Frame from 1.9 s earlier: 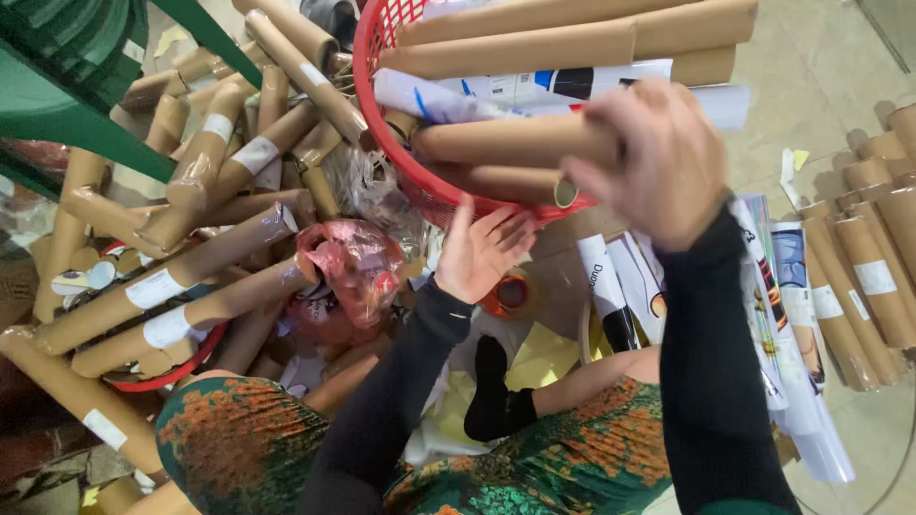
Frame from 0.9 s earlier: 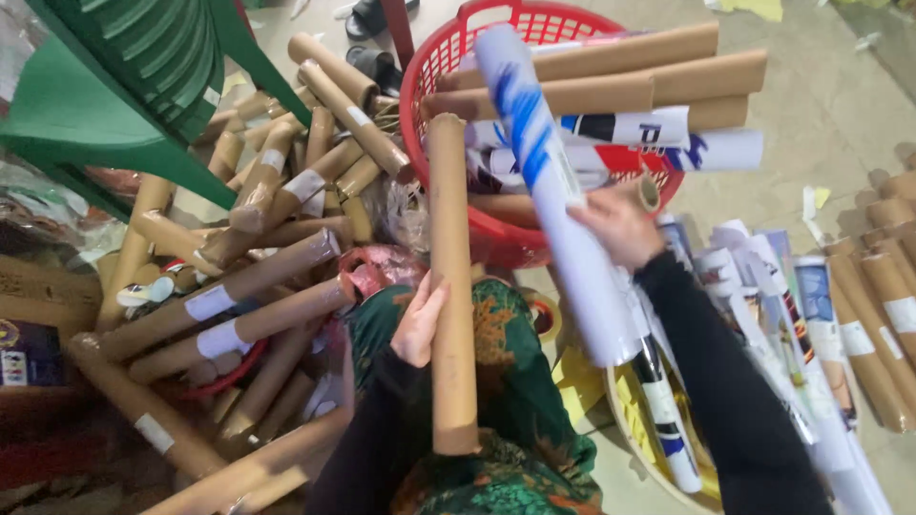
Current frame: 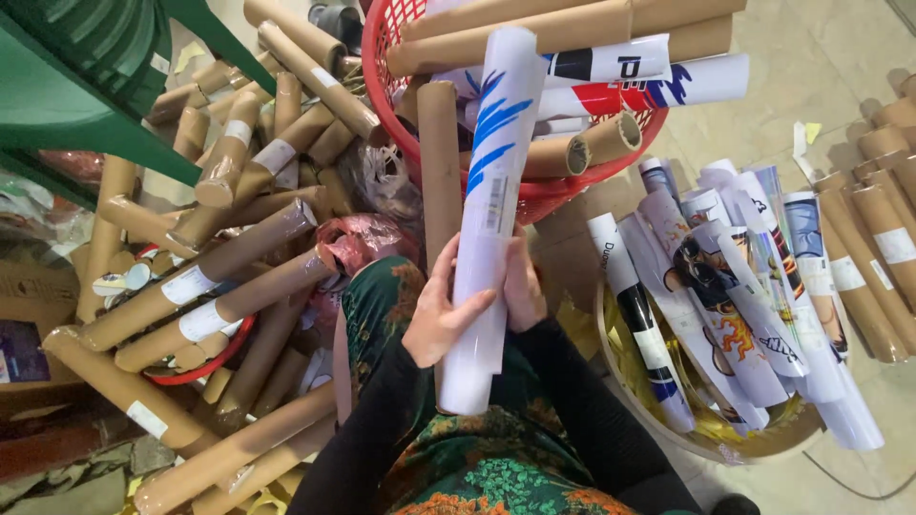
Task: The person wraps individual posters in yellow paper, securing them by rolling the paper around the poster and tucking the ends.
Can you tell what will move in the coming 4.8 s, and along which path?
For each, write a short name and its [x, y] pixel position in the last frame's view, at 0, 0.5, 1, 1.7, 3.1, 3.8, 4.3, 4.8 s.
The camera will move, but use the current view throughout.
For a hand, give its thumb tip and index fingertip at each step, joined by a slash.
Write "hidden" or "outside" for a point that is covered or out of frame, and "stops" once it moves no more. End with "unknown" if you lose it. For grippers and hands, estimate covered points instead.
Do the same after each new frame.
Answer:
brown cardboard tube: [442, 229] [442, 229] [442, 229] [442, 229] [442, 229] [442, 229] [442, 229] [393, 244]
rolled white poster with blue and black graphics: [490, 222] [473, 251] [411, 268] [465, 196] stops
white barcode label: [499, 205] [479, 227] [572, 224] [512, 255] [476, 275] [439, 277] [421, 269] [425, 258]
left hand: [492, 299]/[460, 234] [452, 322]/[461, 268] [436, 345]/[382, 290] [485, 260]/[484, 232] [447, 302]/[435, 292] [376, 298]/[387, 292] [442, 317]/[443, 291] [440, 277]/[401, 251]
right hand: [524, 234]/[491, 216] [501, 223]/[479, 199] [575, 250]/[586, 216] [500, 275]/[537, 209] [457, 298]/[459, 292] [518, 253]/[518, 243] [457, 252]/[445, 223] [447, 245]/[444, 218]

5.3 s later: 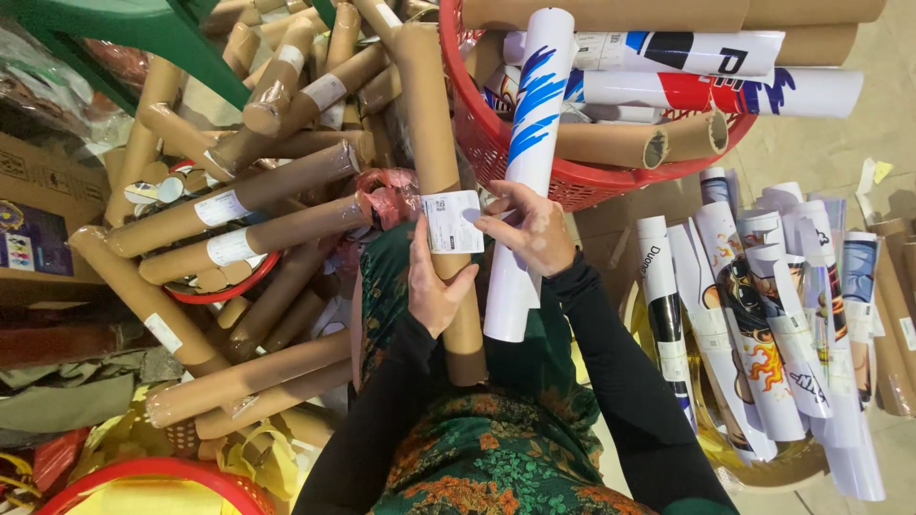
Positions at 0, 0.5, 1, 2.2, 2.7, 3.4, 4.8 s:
brown cardboard tube: [441, 205] [455, 193] [393, 219] [434, 178] stops
rolled white poster with blue and black graphics: [530, 175] [530, 175] [504, 180] [467, 293] [366, 181] [363, 175] [553, 152]
white barcode label: [452, 222] [458, 235] [387, 221] [392, 207] stops
left hand: [473, 267]/[420, 217] [466, 287]/[445, 219] [377, 203]/[406, 200] [470, 296]/[489, 272] [312, 125]/[356, 132] [354, 143]/[369, 143] [567, 171]/[565, 164]
right hand: [481, 225]/[492, 186] [480, 234]/[484, 189] [488, 211]/[542, 157] [606, 88]/[616, 84] [549, 293]/[523, 280] [479, 366]/[482, 280] [590, 348]/[610, 326]

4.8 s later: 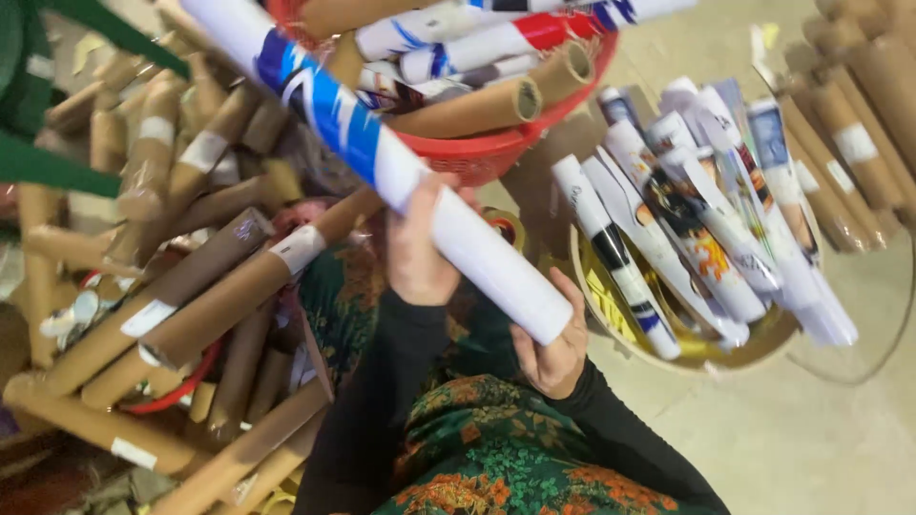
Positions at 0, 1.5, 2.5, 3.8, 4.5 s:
rolled white poster with blue and black graphics: [386, 164] [487, 147] [485, 187] [412, 191] [196, 281]
yellow paper sheet: [601, 290] [615, 283] [554, 234] [497, 231] [384, 291]
yellow paper sheet: hidden hidden hidden [556, 210] [511, 215]
left hand: [420, 171]/[423, 163] [514, 216]/[527, 205] [491, 251]/[488, 216] [431, 254]/[443, 249] [237, 330]/[255, 315]
right hand: [520, 316]/[528, 289] [585, 228]/[584, 223] [581, 167]/[556, 162] [498, 293]/[461, 272] [518, 241]/[542, 203]

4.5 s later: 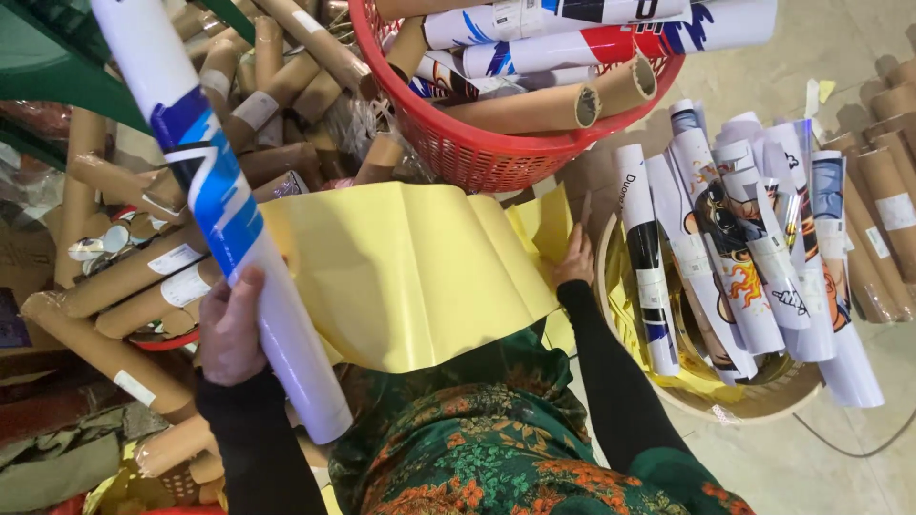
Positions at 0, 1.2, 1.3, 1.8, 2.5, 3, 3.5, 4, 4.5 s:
rolled white poster with blue and black graphics: [225, 215] [355, 171] [349, 170] [440, 265] [393, 317] [388, 311] [390, 300] [394, 300] [421, 304]
yellow paper sheet: [401, 272] [744, 255] [749, 245] [473, 288] [406, 309] [413, 310] [376, 316] [402, 278] [403, 268]
yellow paper sheet: [544, 229] [883, 247] [879, 252] [684, 273] [656, 261] [588, 304] [664, 385] [529, 386] [529, 386]
left hand: [251, 271]/[272, 261] [366, 220]/[383, 201] [364, 219]/[382, 199] [423, 298]/[432, 238] [396, 335]/[404, 292] [399, 326]/[400, 284] [399, 317]/[400, 277] [398, 318]/[399, 276] [421, 325]/[430, 281]
right hand: [545, 256]/[579, 224] [838, 171]/[825, 153] [838, 171]/[825, 153] [348, 365]/[351, 351] [541, 209]/[531, 197] [560, 190]/[554, 202] [562, 315]/[568, 309] [557, 205]/[557, 191] [569, 186]/[574, 168]

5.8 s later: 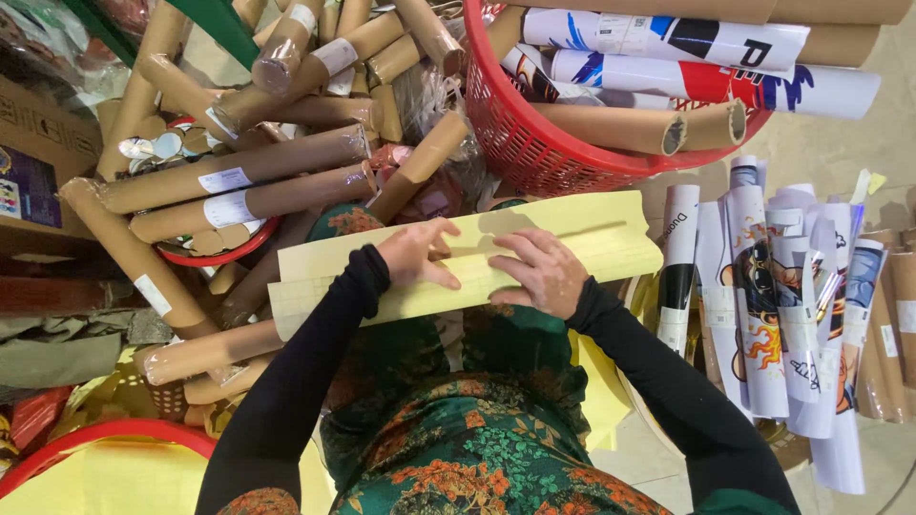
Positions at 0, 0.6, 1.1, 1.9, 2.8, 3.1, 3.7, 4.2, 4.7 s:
rolled white poster with blue and black graphics: [467, 279] [468, 277] [469, 272] [471, 288] [378, 112] [380, 90] [400, 94] [491, 205] [472, 312]
yellow paper sheet: [467, 265] [467, 265] [469, 264] [470, 293] [479, 317] [479, 317] [479, 317] [474, 296] [479, 280]
left hand: [454, 287]/[458, 251] [458, 309]/[429, 267] [438, 320]/[418, 269] [457, 300]/[437, 253] [366, 108]/[407, 116] [369, 106]/[413, 101] [388, 130]/[442, 127] [448, 255]/[450, 222] [456, 334]/[456, 296]
right hand: [494, 296]/[494, 260] [495, 300]/[494, 255] [494, 307]/[496, 262] [503, 348]/[507, 332] [494, 313]/[491, 269] [509, 306]/[482, 248] [494, 333]/[503, 270] [491, 381]/[485, 342] [510, 330]/[514, 319]

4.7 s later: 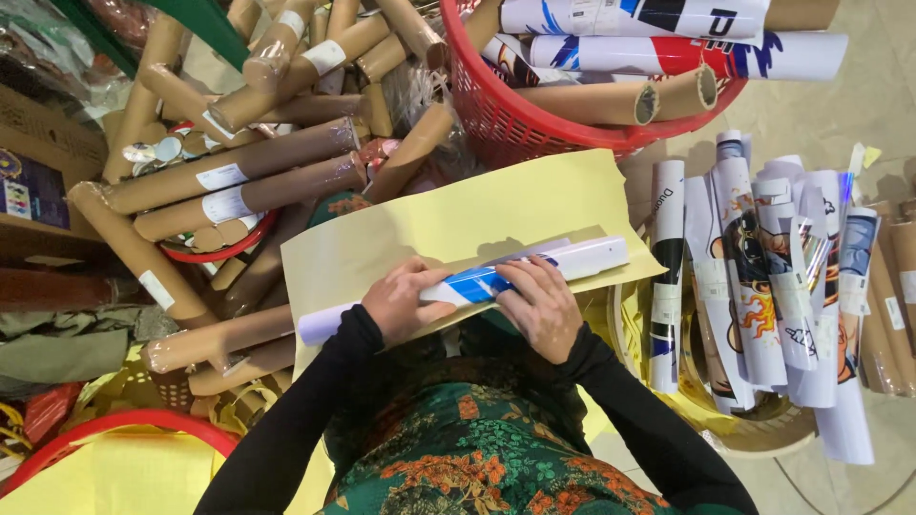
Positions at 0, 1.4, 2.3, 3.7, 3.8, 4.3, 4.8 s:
brown cardboard tube: [409, 153] [409, 153] [409, 153] [409, 153] [409, 153] [409, 153] [379, 214]
rolled white poster with blue and black graphics: [464, 289] [462, 261] [495, 178] [328, 17] [322, 14] outside outside
yellow paper sheet: [469, 257] [462, 248] [495, 178] [328, 17] [322, 14] outside outside
left hand: [450, 312]/[449, 276] [444, 290]/[429, 251] [454, 188]/[457, 164] outside outside outside [295, 47]/[273, 34]
right hand: [500, 304]/[503, 292] [489, 281]/[491, 240] [506, 199]/[507, 163] [493, 177]/[520, 156] [506, 166]/[522, 157] [487, 140]/[499, 128] [415, 151]/[422, 143]

